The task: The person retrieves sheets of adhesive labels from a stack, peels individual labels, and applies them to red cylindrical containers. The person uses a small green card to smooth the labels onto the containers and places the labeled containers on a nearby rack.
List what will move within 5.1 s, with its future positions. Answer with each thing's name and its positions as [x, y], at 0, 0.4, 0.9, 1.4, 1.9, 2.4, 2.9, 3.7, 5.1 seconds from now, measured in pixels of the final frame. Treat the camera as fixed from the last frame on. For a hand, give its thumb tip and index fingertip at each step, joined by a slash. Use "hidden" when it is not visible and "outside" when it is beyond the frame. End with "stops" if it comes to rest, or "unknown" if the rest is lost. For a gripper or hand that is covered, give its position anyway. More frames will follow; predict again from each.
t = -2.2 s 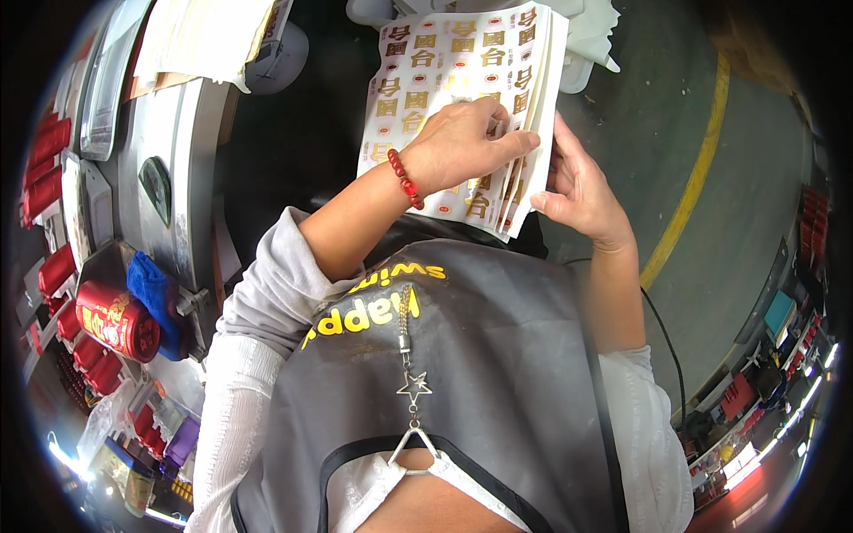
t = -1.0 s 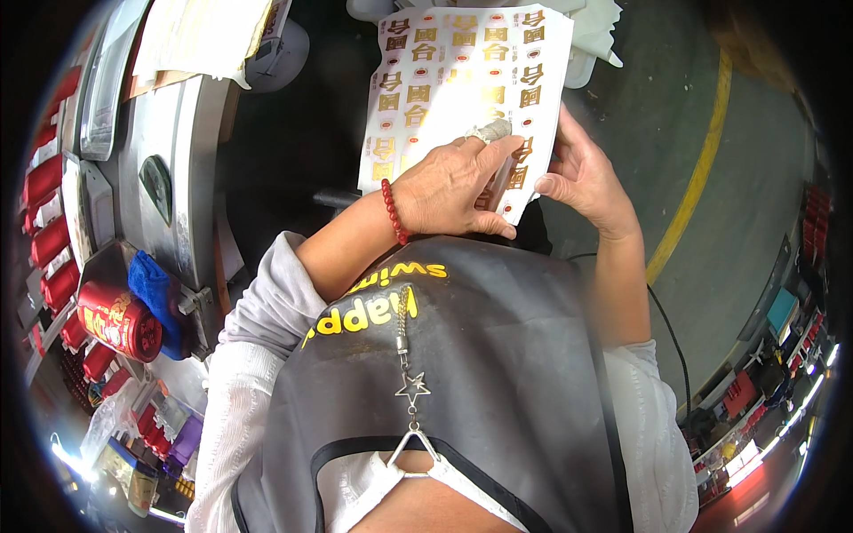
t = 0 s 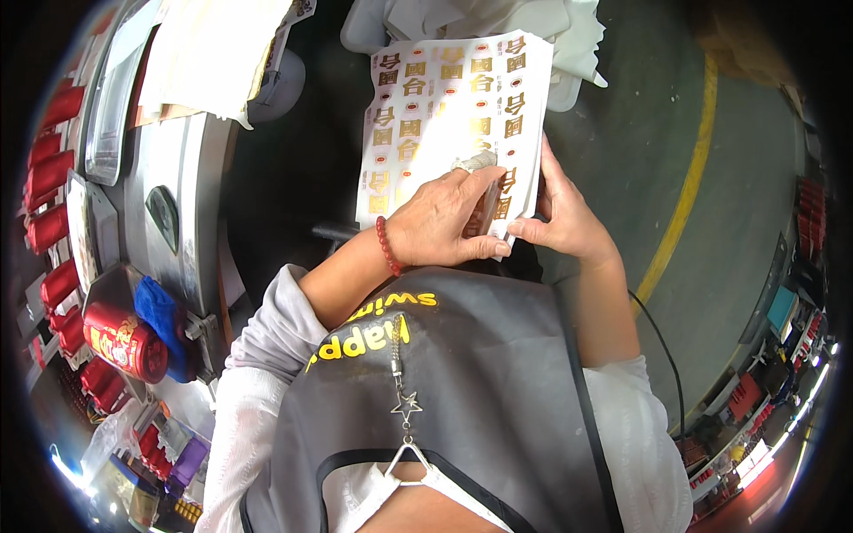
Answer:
stack of gold character label sheets: [453, 133] [456, 136] [495, 179] [483, 148] [495, 113] [436, 87] [356, 83] hidden [382, 80]
single gold character label sheet: [449, 127] [449, 125] [449, 133] [406, 121] [331, 111] [288, 170] [299, 188] [317, 215] [222, 103]
left hand: [500, 254]/[498, 169] [479, 226]/[491, 178] [450, 186]/[466, 183] [343, 130]/[375, 113] [254, 164]/[266, 162] [233, 242]/[238, 226] [259, 315]/[255, 302] [239, 249]/[248, 234] [235, 129]/[214, 134]
right hand: [510, 228]/[530, 130] [516, 224]/[532, 128] [533, 179]/[529, 146] [539, 171]/[533, 142] [572, 127]/[562, 105] [530, 81]/[515, 67] [443, 43]/[417, 30] [215, 97]/[212, 75] [398, 54]/[382, 46]

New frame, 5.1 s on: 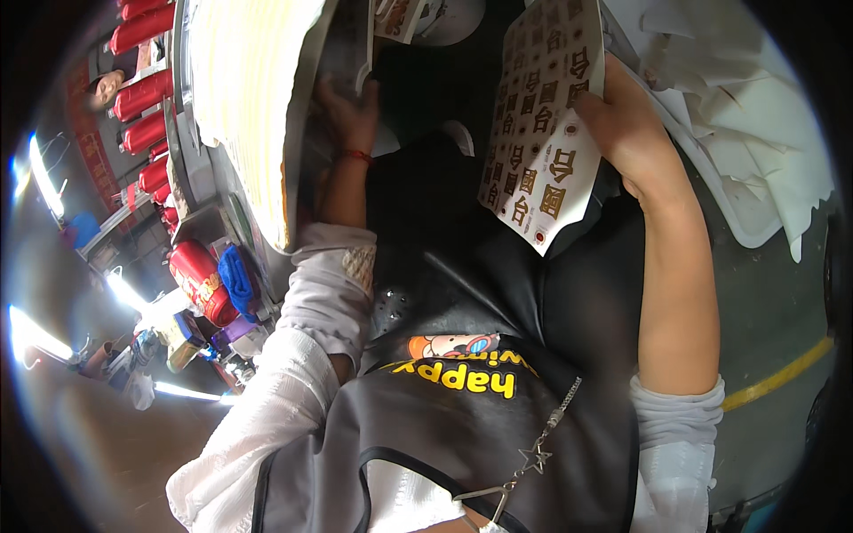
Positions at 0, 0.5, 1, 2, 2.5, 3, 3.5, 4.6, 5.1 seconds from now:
left hand: [361, 82]/[336, 80] [344, 61]/[316, 58] [338, 71]/[324, 71] [348, 122]/[330, 120] [342, 120]/[327, 121] [341, 122]/[337, 122] [331, 123]/[328, 120] [302, 137]/[309, 129] [348, 126]/[337, 117]

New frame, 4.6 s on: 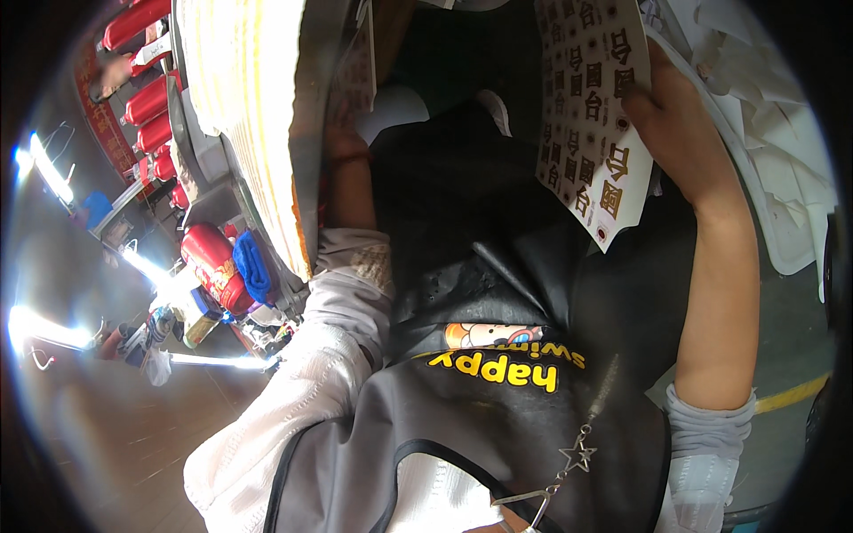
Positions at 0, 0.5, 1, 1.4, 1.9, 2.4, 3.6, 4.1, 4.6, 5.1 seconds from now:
stack of gold character label sheets: [594, 113] [594, 113] [592, 113] [592, 111] [592, 108] [593, 103] [624, 304] [633, 303] [725, 254] [796, 293]
gold striped decal sheet: [353, 67] [360, 66] [360, 69] [354, 72] [359, 60] hidden [705, 187] [700, 205] [805, 157] hidden
left hand: [323, 104]/[330, 95] [375, 94]/[362, 83] [345, 94]/[346, 88] [315, 96]/[322, 88] [325, 101]/[322, 87] [333, 172]/[339, 157] [542, 242]/[573, 213] [567, 243]/[589, 216] [636, 222]/[619, 120] [575, 220]/[567, 156]
right hand: [634, 89]/[622, 36] [635, 90]/[621, 37] [633, 87]/[619, 36] [631, 88]/[618, 38] [629, 87]/[614, 37] [630, 78]/[619, 33] [764, 293]/[748, 249] [765, 339]/[753, 289] [779, 314]/[800, 286] [792, 367]/[808, 346]

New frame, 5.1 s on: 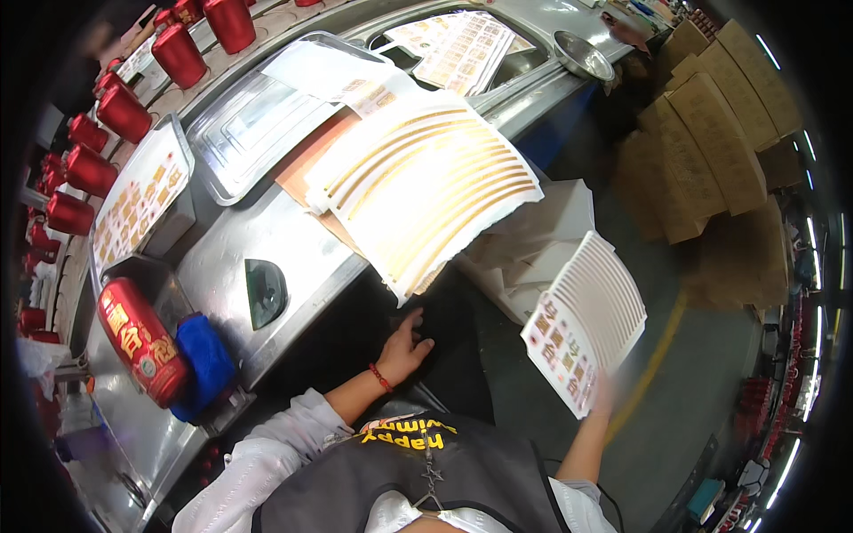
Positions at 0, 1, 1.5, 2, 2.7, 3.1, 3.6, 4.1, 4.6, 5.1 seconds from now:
stack of gold character label sheets: [570, 344] [570, 168] [599, 178] [604, 225] [600, 230] [595, 233] [587, 224] [475, 60] [452, 60] [449, 63]
gold striped decal sheet: [602, 300] [592, 139] [624, 142] [628, 172] [625, 174] [620, 168] [614, 156] [504, 24] [479, 31] [474, 35]
wet sheets of small gold labels: [460, 51] [460, 51] [460, 51] [460, 51] [474, 53] [482, 46] [476, 44] hidden hidden hidden
left hand: [434, 345]/[424, 312] [387, 410]/[396, 383] [426, 68]/[414, 68] [430, 65]/[410, 70] [445, 85]/[436, 84] [441, 67]/[433, 73] [433, 38]/[419, 37] outside outside unknown
right hand: [595, 370]/[599, 357] [640, 218]/[625, 209] [658, 234]/[645, 225] [669, 252]/[658, 238] [665, 256]/[655, 241] [666, 250]/[657, 235] [668, 238]/[659, 223] [559, 71]/[553, 62] [513, 58]/[522, 57] [485, 76]/[498, 63]

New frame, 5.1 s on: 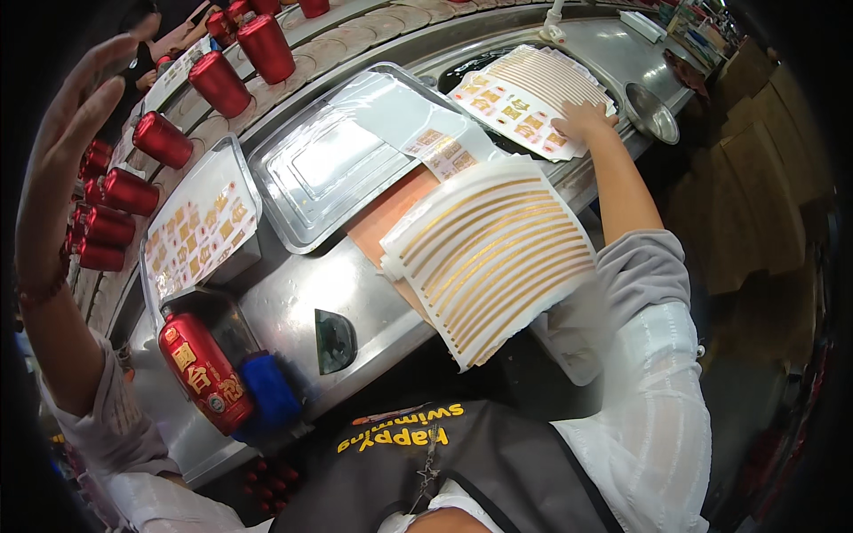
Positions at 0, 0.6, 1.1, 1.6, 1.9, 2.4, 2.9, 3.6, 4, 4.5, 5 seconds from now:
gold striped decal sheet: [549, 80] [558, 81] [557, 80] [573, 97] [569, 77] stops
dark green scraper card: [335, 341] [335, 341] [335, 341] [335, 341] [335, 341] [345, 319] [334, 331] stops
left hand: [113, 100]/[122, 56] [85, 237]/[87, 201] [84, 276]/[87, 243] [116, 311]/[116, 279] [158, 365]/[152, 337] [192, 417]/[189, 383] [350, 491]/[251, 348] [645, 340]/[644, 285] [658, 295]/[630, 271] [640, 333]/[623, 279] [453, 463]/[465, 458]
right hand: [558, 126]/[571, 111] [551, 129]/[561, 112] [548, 133]/[558, 110] [512, 88]/[512, 73] [362, 302]/[339, 270] [372, 330]/[353, 278] [327, 290]/[283, 281] [647, 290]/[637, 297] [649, 282]/[632, 292] [630, 273]/[617, 277] [495, 289]/[489, 269]

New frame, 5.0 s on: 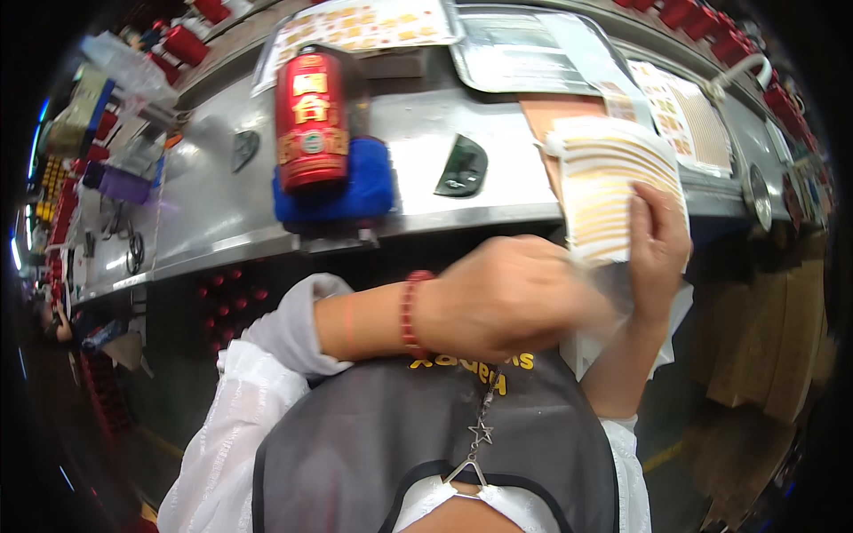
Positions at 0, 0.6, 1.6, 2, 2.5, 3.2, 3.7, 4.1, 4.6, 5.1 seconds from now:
red bottle with gold characters: [312, 120] [306, 124] [305, 126] [318, 126] [308, 128] [309, 128] [310, 129] [310, 126] [292, 125] [292, 125]
dark green scraper card: [462, 167] [466, 161] [316, 160] [483, 133] hidden hidden hidden hidden [339, 143] [331, 146]
thin gold decal strip: hidden hidden hidden hidden hidden [583, 128] [585, 113] [493, 117] [319, 194] [309, 196]
left hand: [563, 326]/[594, 313] [319, 213]/[286, 166] [321, 198]/[265, 148] [329, 197]/[282, 145] [309, 196]/[270, 152] [311, 198]/[273, 151] [316, 199]/[276, 153] [331, 195]/[276, 134] [312, 198]/[309, 194] [296, 196]/[294, 191]
right hand: [636, 200]/[637, 183] [464, 178]/[477, 132] [344, 177]/[316, 154] [490, 134]/[467, 115] [598, 143]/[589, 119] [590, 126]/[589, 122] [593, 112]/[599, 115] [510, 129]/[508, 121] [340, 201]/[322, 183] [328, 197]/[322, 182]

